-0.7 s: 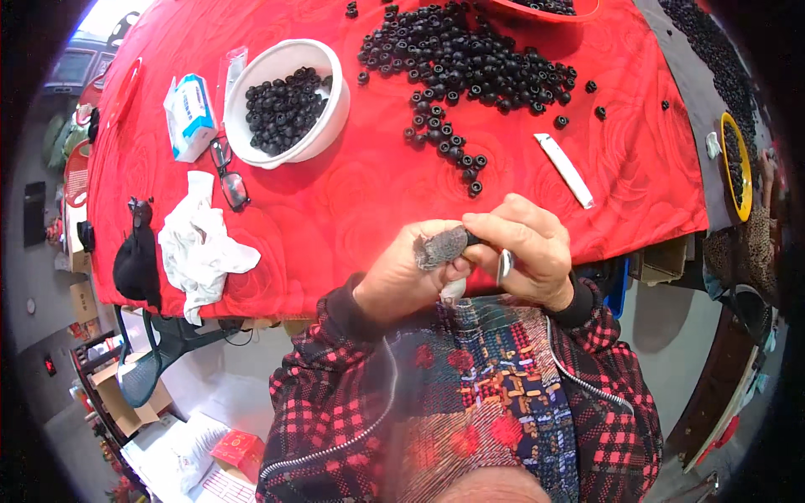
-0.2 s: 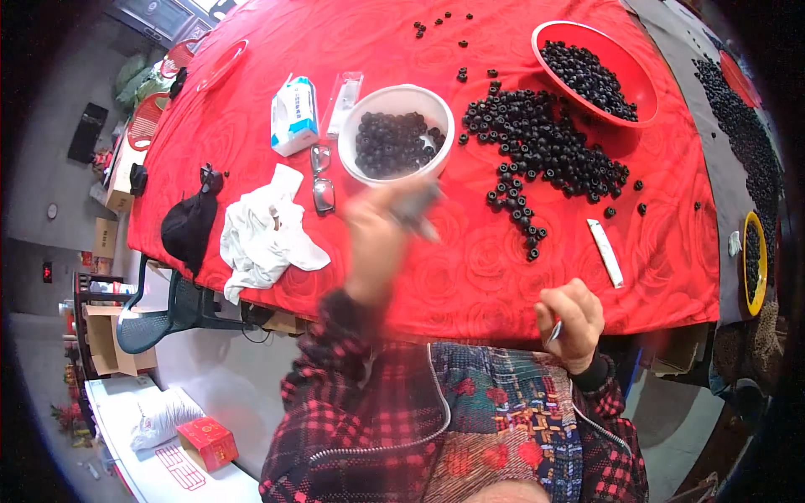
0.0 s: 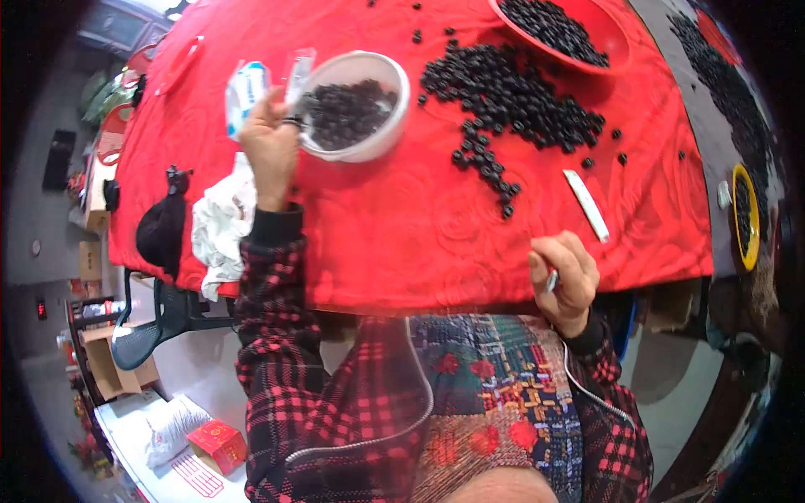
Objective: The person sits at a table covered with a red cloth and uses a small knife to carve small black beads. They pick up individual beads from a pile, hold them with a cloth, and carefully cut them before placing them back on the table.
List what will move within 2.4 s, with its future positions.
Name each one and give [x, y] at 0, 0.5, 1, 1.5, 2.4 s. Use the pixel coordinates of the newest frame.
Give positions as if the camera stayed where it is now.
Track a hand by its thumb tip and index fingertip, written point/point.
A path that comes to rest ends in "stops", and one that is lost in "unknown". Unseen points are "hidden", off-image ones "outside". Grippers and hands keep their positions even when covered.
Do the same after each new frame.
small carving knife: [552, 280] [556, 276] [546, 256] [543, 283] [555, 257]
small black bead: [507, 211] [511, 209] [503, 244] [513, 264] [515, 253]
left hand: [301, 104]/[293, 91] [521, 217]/[506, 200] [493, 230]/[510, 240] [495, 286]/[511, 282] [498, 263]/[515, 247]
right hand: [532, 250]/[539, 241] [539, 251]/[547, 240] [515, 256]/[519, 231] [506, 279]/[513, 250] [533, 277]/[541, 244]

